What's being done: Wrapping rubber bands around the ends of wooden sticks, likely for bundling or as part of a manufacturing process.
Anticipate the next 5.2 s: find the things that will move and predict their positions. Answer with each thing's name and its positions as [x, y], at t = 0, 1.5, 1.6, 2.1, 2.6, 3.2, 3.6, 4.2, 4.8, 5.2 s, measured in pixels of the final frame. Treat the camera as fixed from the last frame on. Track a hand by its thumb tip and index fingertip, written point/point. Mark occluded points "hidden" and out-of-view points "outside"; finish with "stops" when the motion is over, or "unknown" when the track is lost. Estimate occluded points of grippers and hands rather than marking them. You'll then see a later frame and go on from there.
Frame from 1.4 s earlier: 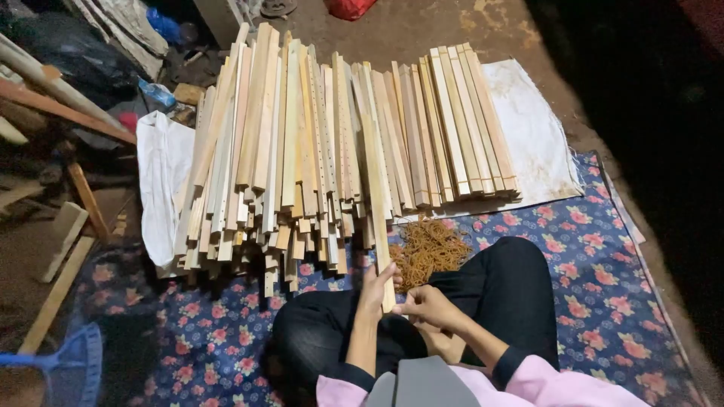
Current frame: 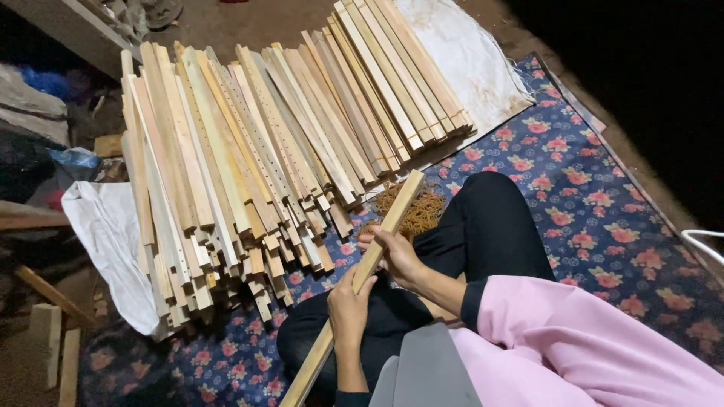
bundle of pale wooden sticks: [348, 294] [350, 295] [351, 296] [352, 306] [347, 305] [341, 314] [341, 318] [335, 324] [342, 328] [313, 339]
tan rubber band: hidden hidden hidden hidden hidden hidden hidden [407, 219] [415, 226] [429, 260]
left hand: [373, 280]/[359, 267] [369, 261]/[369, 269] [371, 260]/[371, 271] [386, 264]/[378, 274] [399, 225]/[397, 241] [404, 232]/[402, 245] [406, 233]/[405, 246] [398, 230]/[400, 241] [406, 233]/[404, 242] [422, 265]/[416, 278]
right hand: [380, 232]/[370, 228] [378, 231]/[376, 233] [377, 233]/[375, 236] [413, 205]/[410, 204] [427, 172]/[427, 177] [422, 179]/[423, 180] [426, 201]/[418, 187] [431, 249]/[434, 263] [438, 218]/[430, 216] [434, 254]/[428, 247]

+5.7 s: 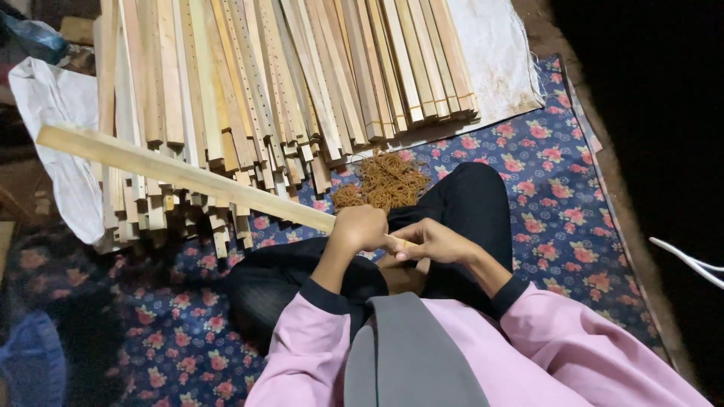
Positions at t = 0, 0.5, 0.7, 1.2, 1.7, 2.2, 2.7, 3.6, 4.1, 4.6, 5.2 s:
bundle of pale wooden sticks: [226, 190] [316, 111] [320, 114] [336, 203] [330, 231] [317, 240] [307, 247] [312, 253] [311, 261] [318, 259] [310, 270]
tan rubber band: hidden hidden hidden [241, 323] [235, 331] [225, 341] [218, 343] [214, 345] [208, 348] [212, 339] [210, 352]
left hand: [391, 247]/[376, 245] [359, 157]/[291, 146] [342, 154]/[370, 170] [325, 237]/[306, 223] [323, 253]/[307, 240] [311, 264]/[296, 253] [391, 196]/[364, 169] [394, 182]/[385, 186] [397, 189]/[391, 198] [408, 197]/[402, 200] [397, 202]/[392, 205]
right hand: [399, 260]/[387, 244] [382, 263]/[390, 264] [360, 275]/[365, 276] [443, 118]/[437, 95] [434, 127]/[422, 132] [414, 138]/[407, 141] [397, 148]/[398, 154] [387, 182]/[391, 186] [397, 195]/[399, 195] [408, 189]/[404, 171] [420, 200]/[420, 213]

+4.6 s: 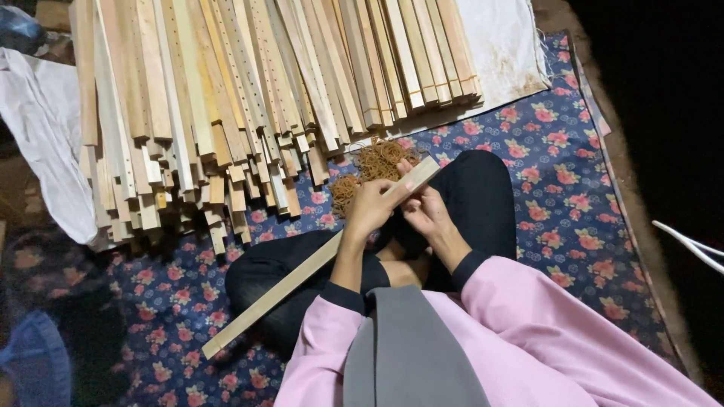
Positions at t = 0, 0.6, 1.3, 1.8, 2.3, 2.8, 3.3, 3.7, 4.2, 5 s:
bundle of pale wooden sticks: [320, 258] [313, 269] [317, 271] [300, 283] [226, 210] [307, 86] [349, 57] [352, 24] [351, 17] [343, 27]
tan rubber band: [216, 344] [217, 357] [219, 357] [188, 340] [69, 182] [195, 43] outside outside outside outside
tan rubber band: [408, 187] [406, 186] [410, 191] [422, 220] hidden hidden hidden [372, 98] [368, 101] [362, 104]
left hand: [409, 190]/[403, 193] [398, 196]/[394, 198] [403, 200]/[395, 201] [411, 232]/[406, 232] [404, 246]/[390, 242] [418, 204]/[410, 149] [405, 157]/[389, 154] [380, 109]/[362, 93] [372, 95]/[357, 80] [319, 150]/[311, 137]
right hand: [409, 181]/[405, 162] [422, 192]/[422, 205] [430, 197]/[427, 188] [425, 217]/[425, 207] [413, 258]/[398, 236] [401, 234]/[412, 231] [390, 170]/[396, 146] [366, 108]/[374, 94] [365, 92]/[369, 75] [313, 135]/[328, 120]

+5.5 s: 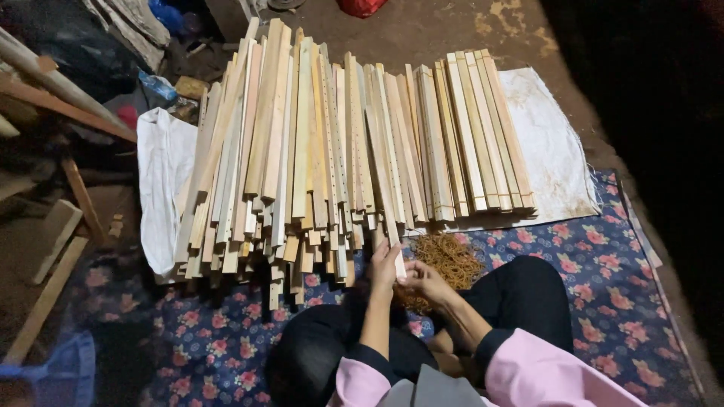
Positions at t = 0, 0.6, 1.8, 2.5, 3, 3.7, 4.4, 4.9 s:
bundle of pale wooden sticks: [385, 192] [354, 207] [389, 208] [389, 240] [411, 279] [385, 307] [381, 310] [380, 311]
left hand: [404, 242]/[391, 236] [369, 270]/[371, 263] [384, 271]/[398, 272] [389, 303]/[391, 299] [333, 357]/[338, 340] [443, 283]/[437, 265] [446, 289]/[437, 270] [443, 286]/[437, 271]
right hand: [397, 280]/[400, 268] [390, 274]/[392, 280] [407, 295]/[401, 289] [411, 282]/[406, 276] [457, 237]/[451, 235] [461, 257]/[453, 258] [499, 239]/[493, 232] [495, 237]/[490, 235]

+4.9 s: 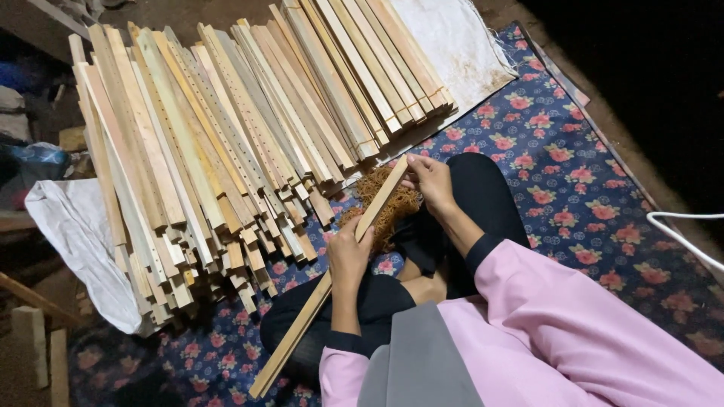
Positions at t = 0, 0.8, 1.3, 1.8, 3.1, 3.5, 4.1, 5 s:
bundle of pale wooden sticks: [330, 277] [330, 285] [327, 285] [325, 288] [324, 290] [317, 304] [242, 259] [286, 142]
tan rubber band: hidden hidden hidden hidden [398, 190] [401, 205] hidden hidden
left hand: [372, 230]/[363, 218] [389, 188]/[388, 200] [396, 195]/[391, 204] [390, 195]/[393, 204] [391, 200]/[393, 205] [396, 214]/[399, 220] [406, 243]/[389, 234] [333, 182]/[325, 189]
right hand: [410, 157]/[409, 156] [414, 157]/[401, 165] [397, 183]/[395, 178] [401, 189]/[402, 186] [425, 204]/[419, 181] [404, 198]/[404, 187] [406, 252]/[397, 237] [368, 260]/[356, 240]

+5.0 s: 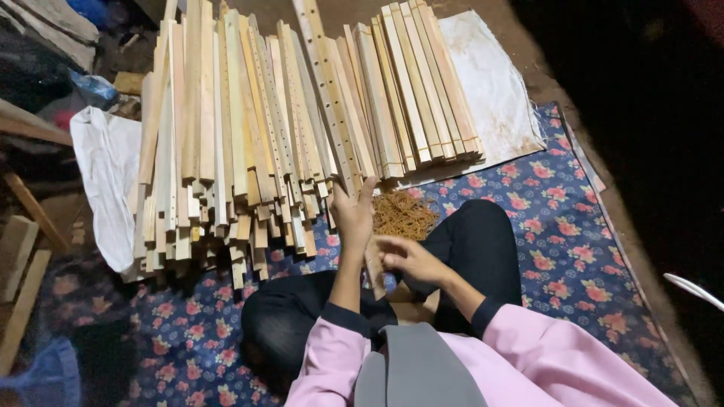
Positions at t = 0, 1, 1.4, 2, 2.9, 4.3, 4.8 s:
bundle of pale wooden sticks: [339, 130] [336, 279] [335, 284] [345, 267] [333, 282] [315, 299] [330, 309]
tan rubber band: hidden [239, 357] [233, 356] [240, 328] [228, 348] [220, 382] [231, 393]
tan rubber band: hidden hidden hidden hidden hidden [431, 248] [430, 224]
left hand: [372, 177]/[360, 182] [339, 288]/[330, 281] [420, 216]/[404, 215] [416, 207]/[409, 223] [409, 213]/[403, 234] [393, 221]/[391, 232] [411, 239]/[405, 242]
right hand: [379, 259]/[371, 240] [440, 195]/[438, 184] [443, 201]/[445, 194] [378, 197]/[381, 197] [412, 198]/[411, 192] [461, 267]/[452, 279] [443, 224]/[438, 212]

